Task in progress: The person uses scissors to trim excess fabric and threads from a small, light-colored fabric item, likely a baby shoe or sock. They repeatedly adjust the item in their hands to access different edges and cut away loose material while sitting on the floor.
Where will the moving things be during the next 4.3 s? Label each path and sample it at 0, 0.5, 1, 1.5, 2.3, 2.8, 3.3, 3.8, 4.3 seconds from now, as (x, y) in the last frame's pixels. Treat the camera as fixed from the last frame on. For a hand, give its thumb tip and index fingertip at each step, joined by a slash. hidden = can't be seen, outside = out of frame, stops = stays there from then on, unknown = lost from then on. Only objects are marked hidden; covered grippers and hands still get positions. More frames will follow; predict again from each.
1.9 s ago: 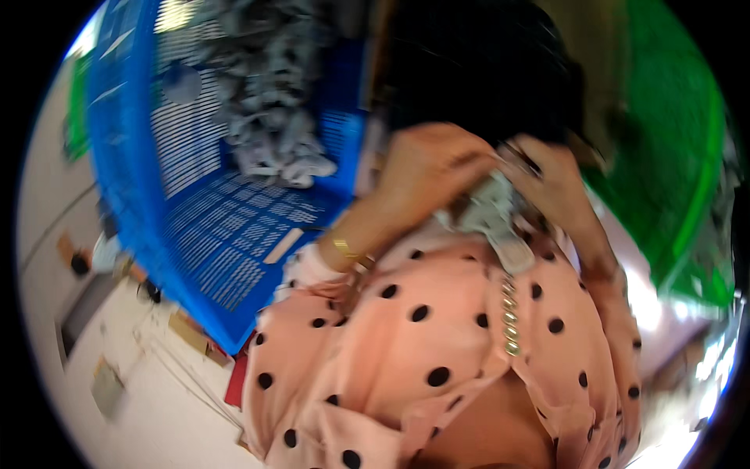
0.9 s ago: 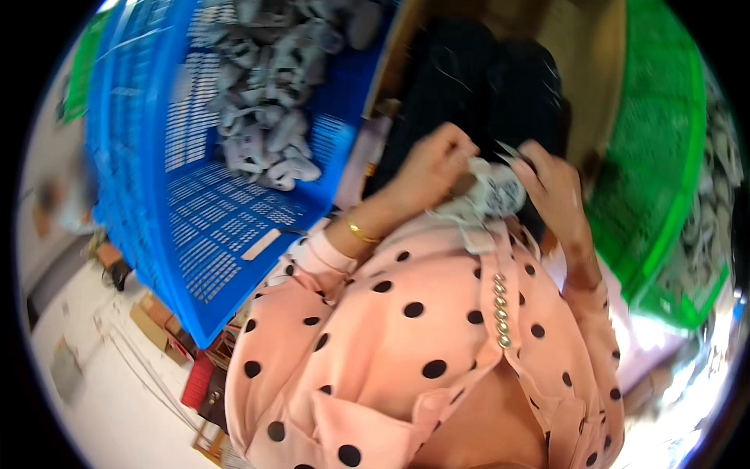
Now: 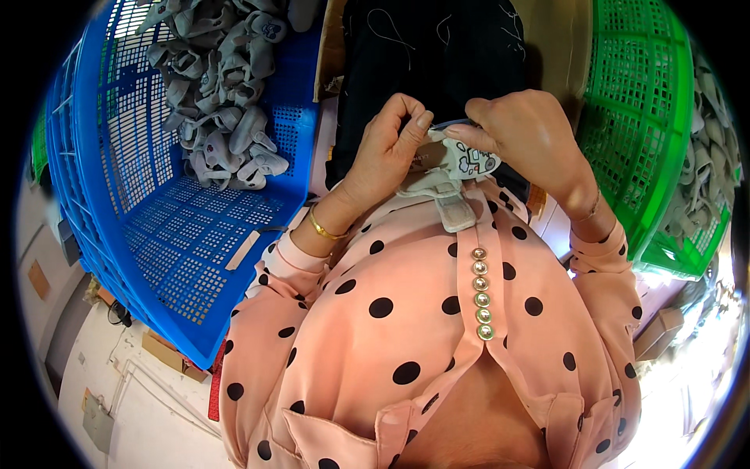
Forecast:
small metal thread scissors: (457, 124) (472, 116) (469, 164) (473, 164) (458, 150) (457, 152) (457, 147) (475, 137) (477, 131)
left hand: (429, 115)/(422, 124) (426, 123)/(424, 134) (424, 109)/(423, 127) (437, 149)/(437, 140) (444, 144)/(436, 145) (443, 147)/(436, 146) (436, 134)/(432, 138) (437, 139)/(437, 132) (401, 100)/(390, 81)
right hand: (454, 135)/(498, 130) (470, 129)/(486, 121) (458, 162)/(453, 142) (463, 158)/(464, 143) (465, 156)/(489, 155) (462, 158)/(483, 158) (466, 147)/(481, 148) (464, 149)/(464, 134) (459, 143)/(465, 135)

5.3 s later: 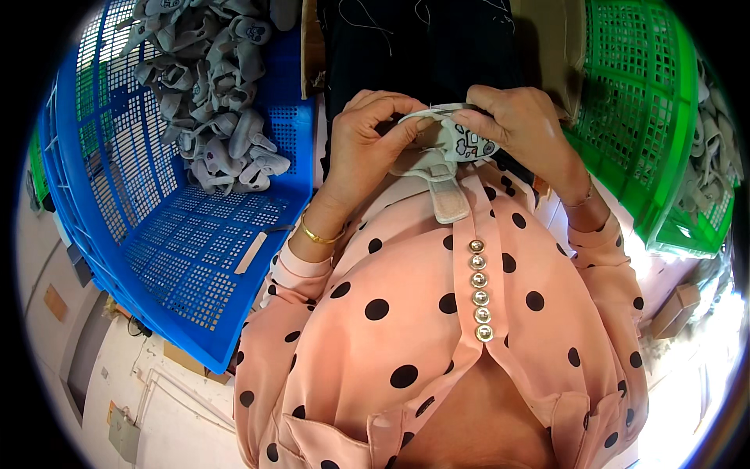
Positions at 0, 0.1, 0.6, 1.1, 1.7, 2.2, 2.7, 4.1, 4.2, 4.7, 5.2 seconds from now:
light grey baby shoe with tractor print: (445, 143) (445, 144) (447, 142) (449, 140) (448, 140) (433, 163) (434, 158) (436, 161) (433, 160) (434, 165) (439, 166)
small metal thread scissors: (459, 107) (459, 107) (467, 99) (458, 102) (471, 93) (472, 116) (469, 96) (485, 85) (466, 101) (447, 120) (450, 111)
left hand: (423, 123)/(422, 112) (423, 122)/(423, 110) (426, 122)/(422, 113) (429, 124)/(424, 113) (424, 122)/(421, 109) (425, 127)/(430, 125) (408, 128)/(418, 123) (406, 129)/(419, 123) (401, 129)/(416, 121) (402, 127)/(417, 122) (410, 130)/(422, 126)
right hand: (452, 121)/(489, 118) (451, 121)/(488, 118) (457, 110)/(487, 107) (454, 114)/(490, 105) (464, 102)/(468, 96) (448, 121)/(452, 119) (454, 115)/(466, 97) (473, 88)/(476, 103) (455, 115)/(485, 115) (440, 137)/(486, 124) (446, 122)/(482, 117)

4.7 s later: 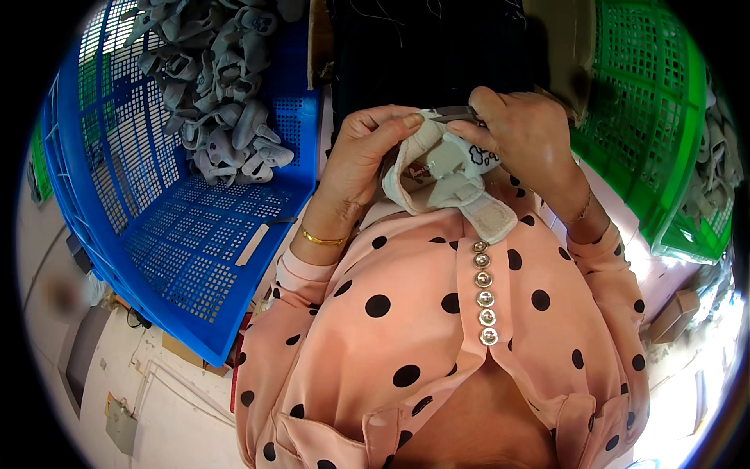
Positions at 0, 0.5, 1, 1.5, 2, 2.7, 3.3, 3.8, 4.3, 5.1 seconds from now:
light grey baby shoe with tractor print: (443, 158) (448, 160) (449, 152) (454, 117) (457, 118) (463, 117) (462, 117) (457, 121) (446, 144) (458, 41)
small metal thread scissors: (457, 114) (460, 104) (485, 69) (480, 72) (490, 100) (476, 94) (464, 93) (478, 93) (489, 129) hidden
left hand: (412, 118)/(426, 114) (419, 123)/(432, 119) (423, 119)/(433, 113) (429, 111)/(437, 91) (441, 109)/(440, 96) (444, 101)/(443, 95) (445, 102)/(443, 95) (434, 104)/(435, 98) (423, 125)/(431, 105) (362, 77)/(349, 72)
right hand: (449, 130)/(496, 119) (456, 115)/(492, 112) (473, 92)/(479, 81) (457, 81)/(462, 92) (476, 108)/(509, 105) (504, 115)/(510, 111) (513, 113)/(508, 113) (479, 100)/(511, 101) (475, 133)/(474, 116) (514, 84)/(530, 51)

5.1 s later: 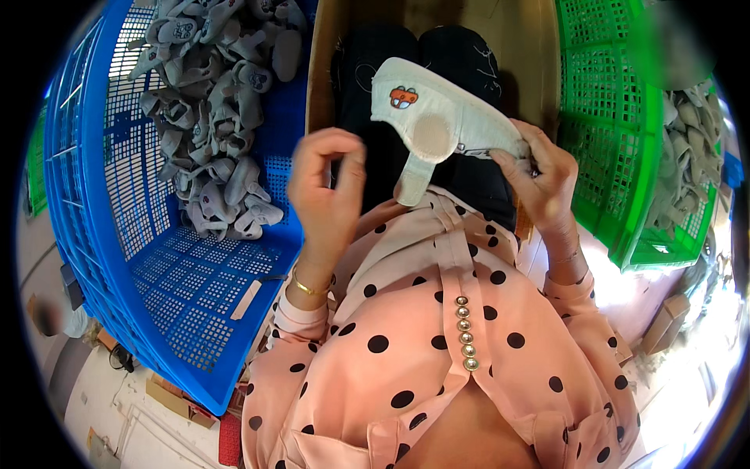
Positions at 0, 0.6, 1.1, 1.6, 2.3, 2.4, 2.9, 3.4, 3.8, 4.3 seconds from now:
light grey baby shoe with tractor print: (443, 117) (425, 123) (456, 184) (443, 187) (451, 186) (456, 185) (459, 184) (461, 187) (462, 199) (460, 171)
small metal thread scissors: hidden hidden (491, 134) (481, 128) (495, 142) (495, 138) (487, 134) (481, 140) (506, 173) (498, 163)
left hand: (363, 151)/(353, 147) (432, 189)/(437, 171) (444, 170)/(452, 158) (450, 147)/(446, 140) (458, 146)/(460, 138) (460, 146)/(463, 137) (458, 146)/(460, 139) (459, 148)/(463, 141) (447, 143)/(445, 140) (445, 204)/(462, 176)
right hand: (489, 152)/(503, 122) (478, 171)/(473, 146) (494, 146)/(496, 141) (485, 144)/(494, 150) (507, 151)/(527, 143) (517, 145)/(522, 136) (522, 144)/(523, 142) (521, 151)/(519, 147) (487, 190)/(511, 190) (487, 173)/(498, 174)

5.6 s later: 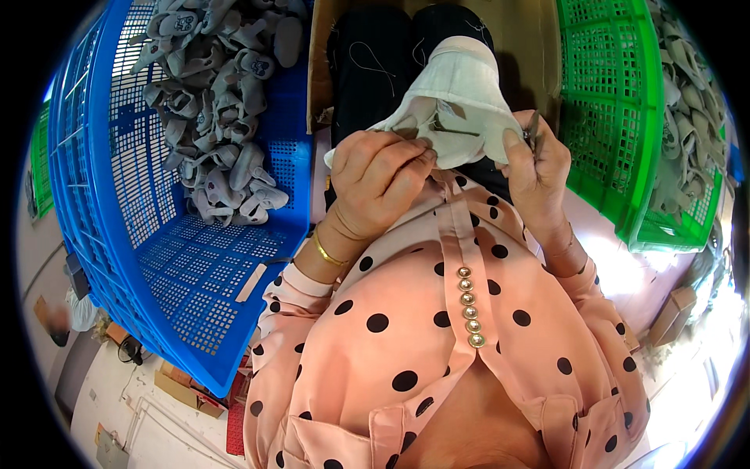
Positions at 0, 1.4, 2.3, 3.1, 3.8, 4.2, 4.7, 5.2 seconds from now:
light grey baby shoe with tractor print: (451, 108) (432, 110) (445, 103) (453, 105) (455, 98) (456, 96) (454, 100) (462, 94)
small metal thread scissors: (533, 131) (437, 116) (438, 128) (464, 116) (472, 111) (470, 111) (466, 113) (472, 113)
left hand: (423, 158)/(426, 158) (425, 150)/(427, 136) (420, 131)/(421, 120) (436, 122)/(442, 104) (451, 115)/(448, 107) (450, 115)/(444, 112) (445, 119)/(441, 119) (443, 114)/(446, 113)
right hand: (504, 135)/(500, 133) (450, 130)/(462, 109) (461, 116)/(463, 110) (466, 125)/(498, 102) (517, 131)/(512, 117) (516, 143)/(511, 131) (482, 127)/(503, 119) (516, 129)/(506, 118)

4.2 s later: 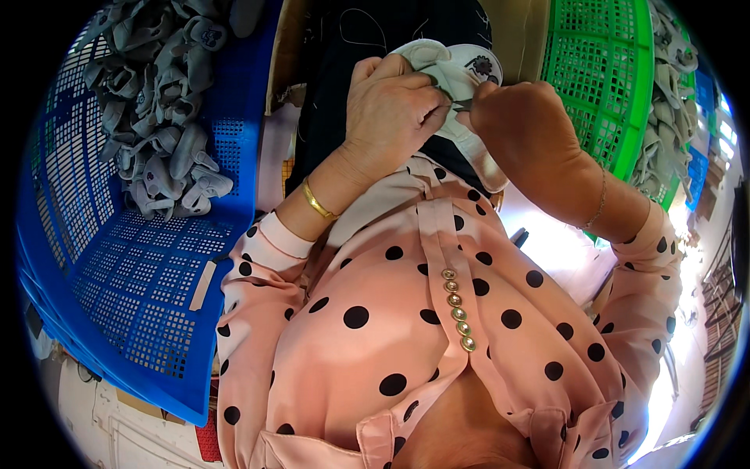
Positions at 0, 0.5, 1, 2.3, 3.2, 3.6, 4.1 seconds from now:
light grey baby shoe with tractor print: (455, 89) (453, 93) (458, 87) (452, 86) (494, 108) hidden hidden
small metal thread scissors: (463, 106) (459, 107) (464, 107) (454, 102) (559, 115) (641, 101) hidden
left hand: (445, 109)/(439, 104) (439, 111)/(435, 112) (434, 105)/(437, 104) (436, 105)/(434, 97) (418, 47)/(433, 35) (402, 82)/(427, 73) (403, 103)/(413, 96)
right hand: (505, 143)/(505, 133) (473, 123)/(498, 119) (506, 129)/(500, 117) (482, 138)/(492, 112) (547, 109)/(537, 105) (659, 110)/(625, 73) unknown

